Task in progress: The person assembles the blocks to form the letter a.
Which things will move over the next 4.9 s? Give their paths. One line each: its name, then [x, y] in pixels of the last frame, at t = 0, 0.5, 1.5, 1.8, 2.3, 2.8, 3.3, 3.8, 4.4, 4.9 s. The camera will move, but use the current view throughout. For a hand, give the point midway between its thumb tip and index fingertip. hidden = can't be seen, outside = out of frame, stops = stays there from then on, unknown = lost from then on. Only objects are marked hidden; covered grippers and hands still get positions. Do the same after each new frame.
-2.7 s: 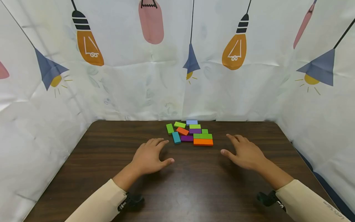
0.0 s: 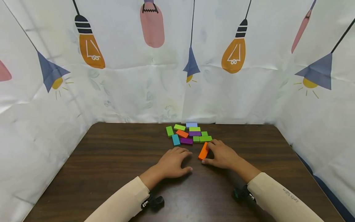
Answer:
small green square block: [204, 133] [204, 133] [204, 133] [204, 133] [204, 133] [204, 134] [213, 133] [218, 135] [216, 143] [211, 157]
left hand: [187, 163] [191, 161] [199, 159] stops
right hand: [200, 156] [200, 157] [201, 156] [201, 155] [204, 141] [202, 136] [212, 135] [216, 138] [214, 146] [208, 161]

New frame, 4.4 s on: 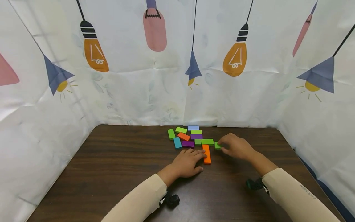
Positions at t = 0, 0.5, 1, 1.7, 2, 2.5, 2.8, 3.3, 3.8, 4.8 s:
small green square block: [217, 146] [212, 160] [208, 167] stops
dark purple block: [188, 144] [188, 144] [188, 144] [188, 144] [188, 144] [188, 144] [189, 144] [192, 145] [194, 150] [198, 147]
left hand: [200, 164] [201, 164] [200, 164] [200, 164] [201, 164] [197, 157] [191, 151] [185, 149] [186, 151] [191, 148]
right hand: [215, 149] [210, 164] [206, 171] [202, 159] stops

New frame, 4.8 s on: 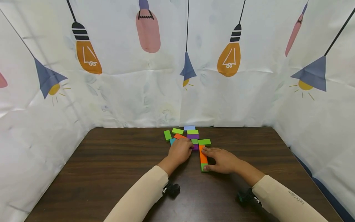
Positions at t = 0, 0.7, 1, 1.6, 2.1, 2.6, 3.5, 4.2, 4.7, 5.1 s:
teal block: [172, 141] [172, 141] [172, 141] [174, 144] [175, 146] [174, 146] [178, 147] [181, 146] stops
left hand: [187, 149] [188, 148] [187, 149] [180, 145] [170, 146] [167, 147] [172, 150] [173, 147] stops

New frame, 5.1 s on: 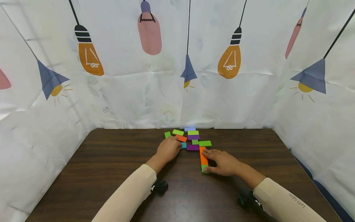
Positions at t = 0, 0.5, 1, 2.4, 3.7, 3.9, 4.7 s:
green rectangular block: [168, 135] [168, 135] [168, 135] [167, 140] [173, 155] [177, 158] [188, 167]
left hand: [176, 148] [176, 148] [176, 149] [161, 143] [167, 159] [171, 162] [182, 172]

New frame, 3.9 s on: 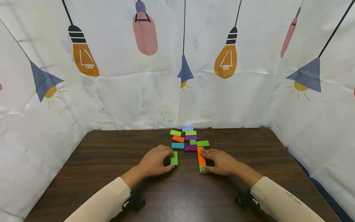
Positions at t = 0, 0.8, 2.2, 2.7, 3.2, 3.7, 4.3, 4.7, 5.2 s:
green rectangular block: [174, 159] [185, 168] [199, 184] [201, 183] [203, 181] stops
left hand: [168, 163] [180, 173] [193, 190] [194, 188] [196, 187] [198, 186] [198, 181] [185, 163] [175, 148]

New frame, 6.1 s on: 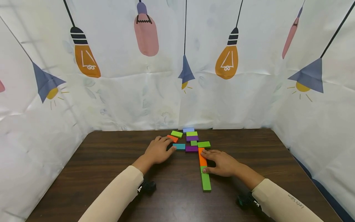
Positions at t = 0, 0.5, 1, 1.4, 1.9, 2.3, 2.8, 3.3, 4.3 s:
short red-orange block: [172, 139] [163, 142] [161, 146] [162, 150] [166, 156] [174, 162] [181, 166] [187, 168] [193, 171]
left hand: [169, 145] [157, 146] [153, 149] [154, 153] [159, 158] [167, 165] [175, 169] [182, 172] [188, 174]

